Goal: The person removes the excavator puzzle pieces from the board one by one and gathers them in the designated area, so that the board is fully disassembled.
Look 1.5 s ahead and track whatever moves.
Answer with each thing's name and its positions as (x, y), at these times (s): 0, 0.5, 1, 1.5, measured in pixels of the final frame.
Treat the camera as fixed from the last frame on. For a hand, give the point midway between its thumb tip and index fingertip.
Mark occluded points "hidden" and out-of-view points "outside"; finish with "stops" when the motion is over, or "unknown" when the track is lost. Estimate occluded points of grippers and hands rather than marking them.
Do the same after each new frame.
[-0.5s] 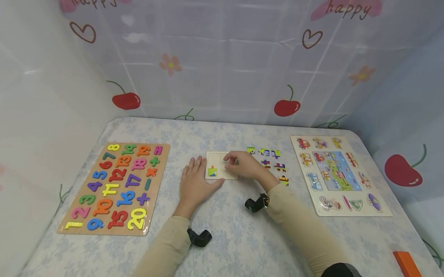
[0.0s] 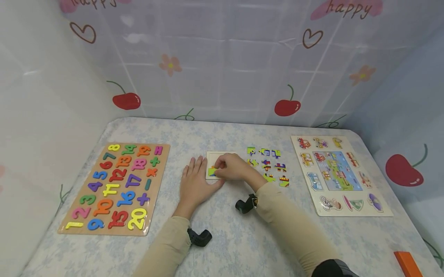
green jigsaw corner piece with blue patch: (212, 172) (212, 170) (213, 167) (244, 170)
right hand: (217, 171) (217, 170) (216, 164) (245, 167)

